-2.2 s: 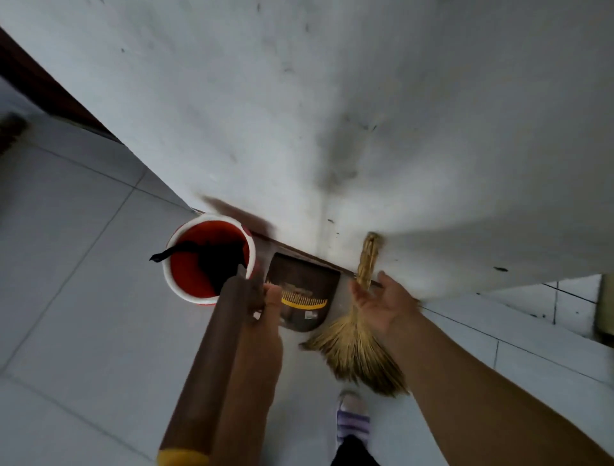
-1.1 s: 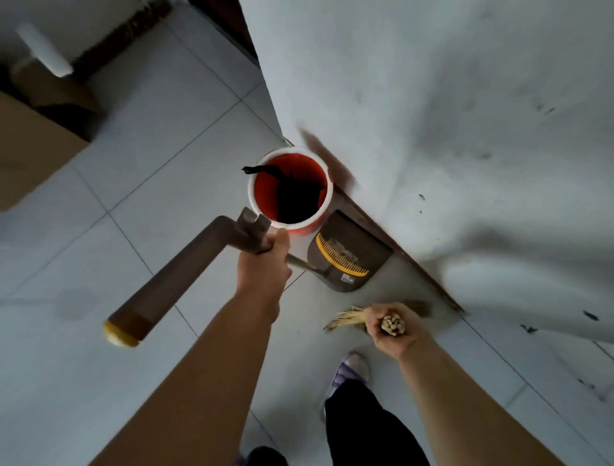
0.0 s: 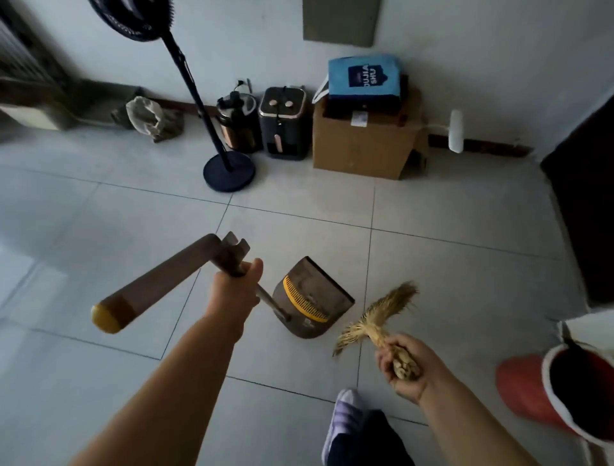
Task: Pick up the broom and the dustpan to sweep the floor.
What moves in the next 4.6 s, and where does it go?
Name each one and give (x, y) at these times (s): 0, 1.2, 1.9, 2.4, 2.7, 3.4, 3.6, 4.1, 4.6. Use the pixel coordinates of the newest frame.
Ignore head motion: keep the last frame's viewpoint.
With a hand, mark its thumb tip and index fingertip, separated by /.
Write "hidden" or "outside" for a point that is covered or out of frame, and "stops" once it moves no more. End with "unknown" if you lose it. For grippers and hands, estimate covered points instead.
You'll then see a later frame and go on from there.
straw broom: (374, 331) (102, 127) (33, 87) (31, 84) (31, 91) (7, 93) stops
long-handled brown and yellow dustpan: (305, 302) (13, 109) outside outside outside outside outside outside outside
left hand: (259, 261)/(256, 277) outside outside outside outside outside outside outside outside
right hand: (382, 344)/(375, 341) (105, 133)/(104, 136) (37, 92)/(37, 94) (31, 90)/(30, 88) (28, 100)/(29, 99) (8, 105)/(6, 103) (5, 108)/(7, 108) (1, 102)/(8, 105) (3, 101)/(16, 106)

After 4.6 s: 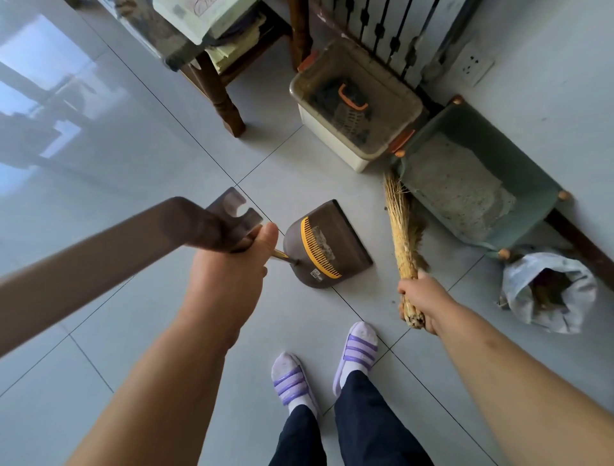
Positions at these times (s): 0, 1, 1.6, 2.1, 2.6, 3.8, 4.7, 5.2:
straw broom: (405, 255) (394, 268) (394, 265) (386, 278) (396, 320) (333, 229) (391, 277) (378, 299)
long-handled brown and yellow dustpan: (319, 248) (316, 249) (315, 244) (314, 250) (302, 284) (224, 289) (294, 285) (288, 288)
left hand: (269, 221)/(272, 238) (278, 215)/(277, 226) (287, 210)/(286, 228) (287, 211)/(283, 225) (263, 243)/(258, 259) (183, 263)/(187, 280) (246, 270)/(241, 290) (234, 270)/(227, 292)
right hand: (401, 288)/(403, 277) (401, 318)/(404, 301) (403, 320)/(403, 303) (390, 325)/(391, 311) (373, 346)/(378, 345) (364, 274)/(362, 254) (423, 331)/(419, 320) (379, 351)/(387, 342)

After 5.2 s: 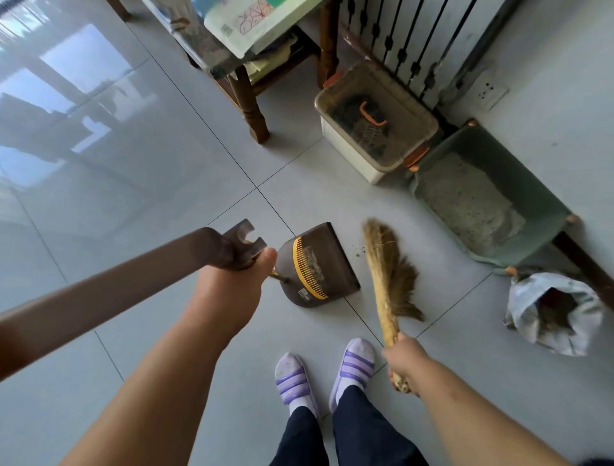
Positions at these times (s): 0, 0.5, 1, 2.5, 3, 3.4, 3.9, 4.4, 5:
straw broom: (387, 300) (382, 304) (335, 309) (278, 313) (373, 336) (492, 461) outside outside hidden
long-handled brown and yellow dustpan: (311, 269) (293, 270) (272, 277) (176, 311) (265, 346) outside outside hidden hidden
left hand: (265, 249)/(258, 267) (238, 257)/(229, 273) (222, 259)/(213, 276) (119, 301)/(113, 318) (213, 284)/(173, 308) (468, 393)/(441, 424) unknown
right hand: (385, 348)/(393, 342) (408, 372)/(405, 350) (366, 362)/(360, 357) (321, 359)/(317, 352) (389, 420)/(385, 383) outside outside outside unknown

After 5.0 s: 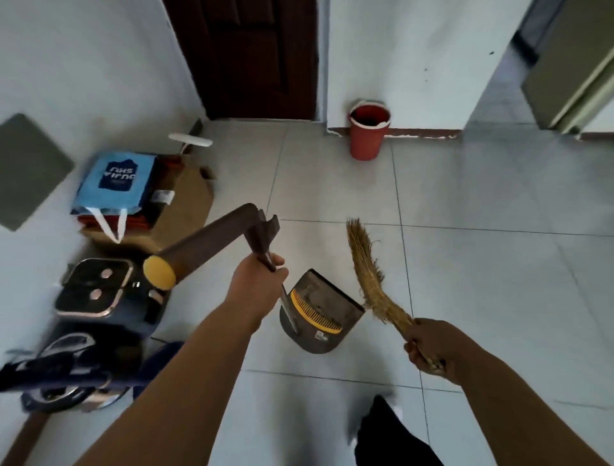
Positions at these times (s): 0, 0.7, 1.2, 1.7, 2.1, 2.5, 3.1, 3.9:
straw broom: (384, 304) (436, 132) (449, 81) (475, 61) (480, 60) (480, 49) (483, 50) (484, 43)
long-handled brown and yellow dustpan: (316, 313) (384, 111) (408, 27) (429, 11) (428, 15) (439, 14) (448, 5) outside
left hand: (286, 268)/(285, 263) (371, 55)/(367, 58) outside outside outside outside outside outside
right hand: (405, 339)/(402, 337) (449, 150)/(449, 149) (458, 94)/(456, 98) (482, 72)/(481, 72) (485, 67)/(485, 68) (488, 56)/(488, 55) (494, 57)/(494, 55) (487, 49)/(490, 44)

